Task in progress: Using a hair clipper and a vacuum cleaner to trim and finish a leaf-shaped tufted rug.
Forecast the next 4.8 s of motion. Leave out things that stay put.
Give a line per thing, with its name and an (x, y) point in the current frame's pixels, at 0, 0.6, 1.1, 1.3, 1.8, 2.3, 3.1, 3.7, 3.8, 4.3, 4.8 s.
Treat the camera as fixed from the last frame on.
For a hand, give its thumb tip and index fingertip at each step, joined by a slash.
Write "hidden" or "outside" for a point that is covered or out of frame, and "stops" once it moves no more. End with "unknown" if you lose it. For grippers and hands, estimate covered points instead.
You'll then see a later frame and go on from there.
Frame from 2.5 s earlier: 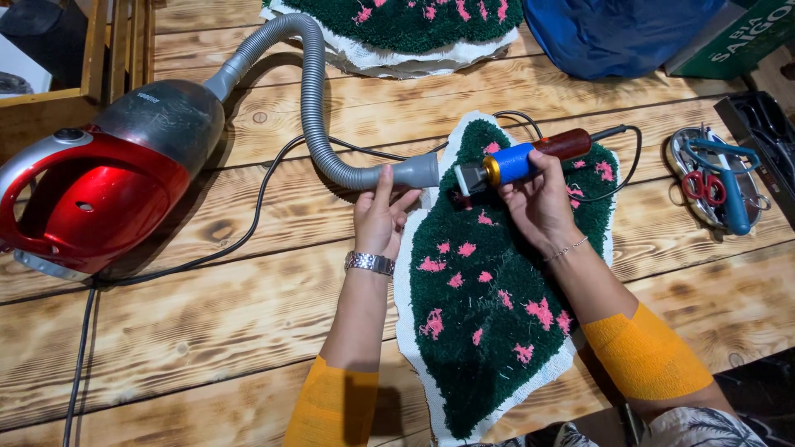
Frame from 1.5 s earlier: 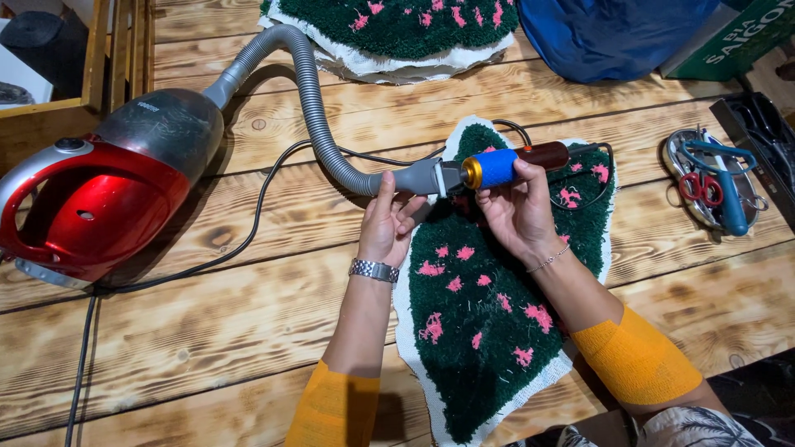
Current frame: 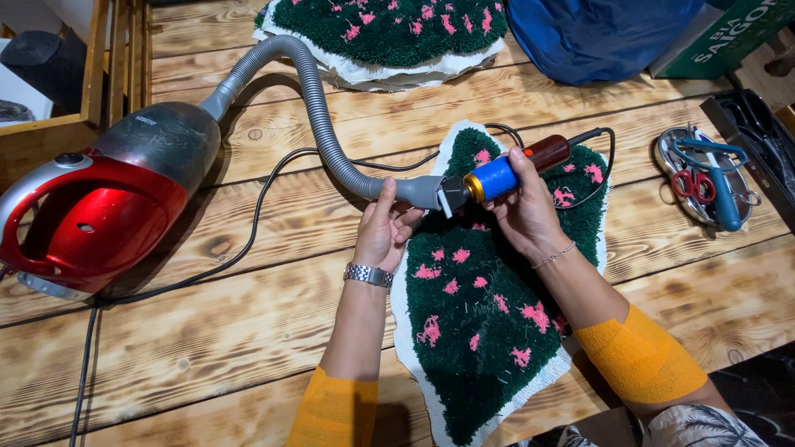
maroon hair clipper with blue grip: (509, 170) (522, 170) (503, 185) (498, 190) (498, 190) (520, 178) (518, 149) (491, 129) (487, 129) (476, 129) (470, 134)
left hand: (385, 181)/(405, 191) (388, 181)/(405, 187) (412, 188)/(401, 176) (414, 188)/(399, 174) (411, 188)/(398, 173) (409, 187)/(407, 188) (403, 186)/(402, 190) (400, 185)/(398, 194) stops
right hand: (519, 150)/(504, 158) (533, 153)/(516, 159) (489, 179)/(510, 165) (478, 188)/(503, 174) (484, 185)/(503, 174) (518, 171)/(519, 162) (526, 125)/(521, 142) (488, 119)/(483, 129) (485, 118)/(481, 130) (473, 121)/(466, 127) (467, 126)/(457, 129)

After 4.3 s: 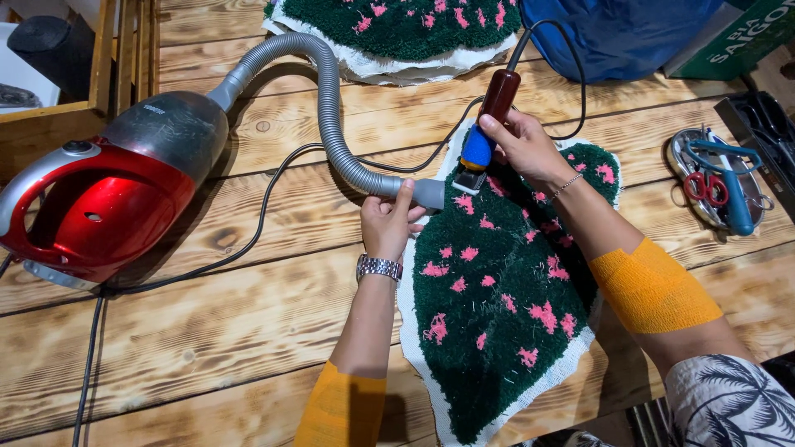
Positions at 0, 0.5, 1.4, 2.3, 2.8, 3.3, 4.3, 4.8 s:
maroon hair clipper with blue grip: (488, 127) (482, 131) (491, 130) (492, 134) (507, 144) (525, 165) (528, 164) (529, 171)
right hand: (485, 118)/(477, 124) (479, 123)/(468, 126) (490, 119)/(481, 127) (492, 125)/(483, 132) (507, 133)/(501, 137) (532, 151)/(524, 160) (535, 148)/(525, 159) (545, 152)/(527, 163)

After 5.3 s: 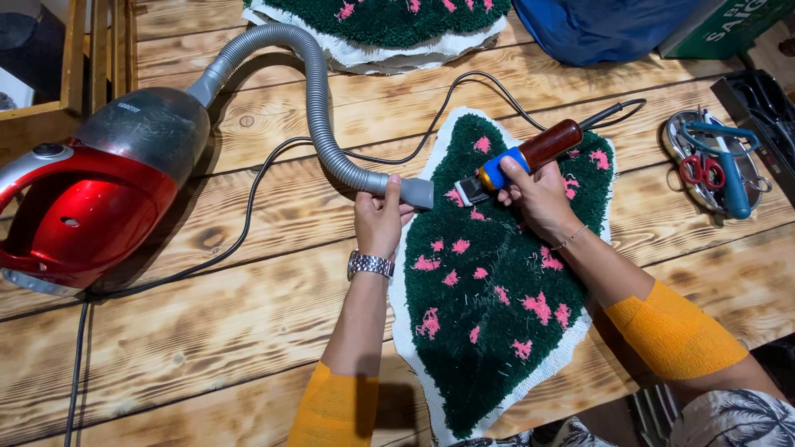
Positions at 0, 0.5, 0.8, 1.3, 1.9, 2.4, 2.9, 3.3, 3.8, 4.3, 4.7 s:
maroon hair clipper with blue grip: (518, 161) (511, 159) (511, 149) (501, 148) (494, 145) (501, 138) (493, 141) (494, 138) (488, 140) (491, 135) (484, 140)
right hand: (513, 154)/(515, 158) (498, 160)/(509, 152) (498, 148)/(510, 142) (487, 150)/(502, 137) (480, 148)/(491, 133) (490, 140)/(499, 131) (478, 146)/(485, 131) (479, 142)/(482, 129) (477, 144)/(480, 130) (477, 140)/(480, 123) (471, 147)/(474, 133)

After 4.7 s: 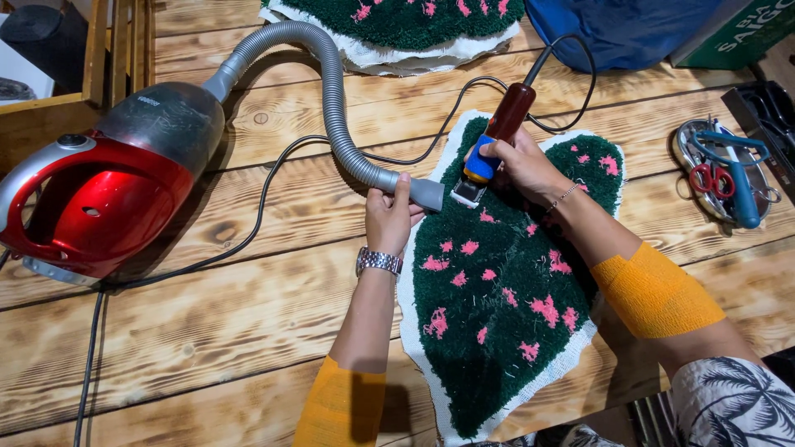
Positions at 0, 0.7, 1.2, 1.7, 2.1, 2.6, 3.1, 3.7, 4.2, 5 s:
maroon hair clipper with blue grip: (496, 142) (504, 144) (496, 150) (491, 154) (487, 159) (511, 150) (514, 164) (520, 170) (524, 169) (507, 172)
right hand: (483, 148)/(486, 134) (491, 148)/(496, 133) (483, 155)/(486, 143) (478, 159)/(481, 148) (474, 165)/(479, 148) (499, 151)/(503, 142) (501, 166)/(508, 155) (507, 172)/(517, 163) (509, 170)/(519, 162) (495, 172)/(506, 162)

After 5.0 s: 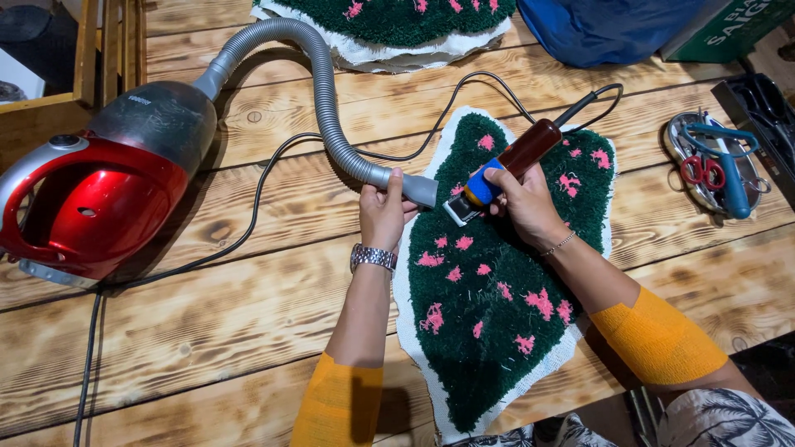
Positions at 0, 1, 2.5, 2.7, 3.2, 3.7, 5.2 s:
maroon hair clipper with blue grip: (502, 169) (504, 156) (503, 144) (498, 151) (505, 149) (494, 146) (485, 145)
right hand: (490, 169)/(500, 159) (489, 158)/(502, 142) (486, 149)/(498, 134) (483, 154)/(496, 136) (489, 150)/(506, 135) (479, 148)/(495, 132) (466, 150)/(484, 134)

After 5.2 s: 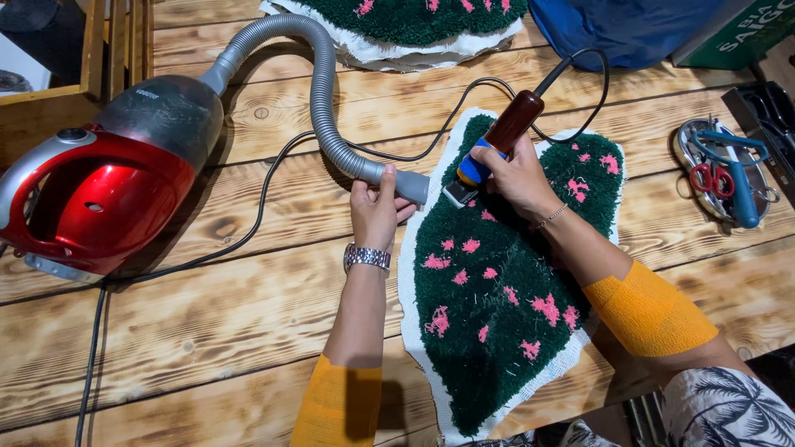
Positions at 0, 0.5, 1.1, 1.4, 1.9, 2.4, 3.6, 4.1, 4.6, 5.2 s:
maroon hair clipper with blue grip: (493, 147) (499, 141) (482, 151) (477, 155) (489, 151) (474, 159) (464, 165) (477, 152) (466, 165) (494, 139)
grey vacuum hose nozzle: (399, 183) (399, 183) (395, 184) (392, 182) (392, 183) (391, 183) (384, 185) (386, 191) stops
left hand: (391, 165)/(389, 173) (393, 167)/(389, 172) (389, 167)/(385, 174) (386, 166)/(382, 174) (385, 166)/(381, 175) (385, 166)/(380, 173) (376, 167)/(373, 177) stops
right hand: (475, 151)/(492, 135) (479, 144)/(494, 130) (463, 155)/(478, 142) (459, 159)/(473, 144) (472, 156)/(484, 140) (457, 165)/(467, 144) (446, 172)/(459, 149) (456, 162)/(471, 139) (449, 173)/(460, 149) (475, 143)/(491, 127)

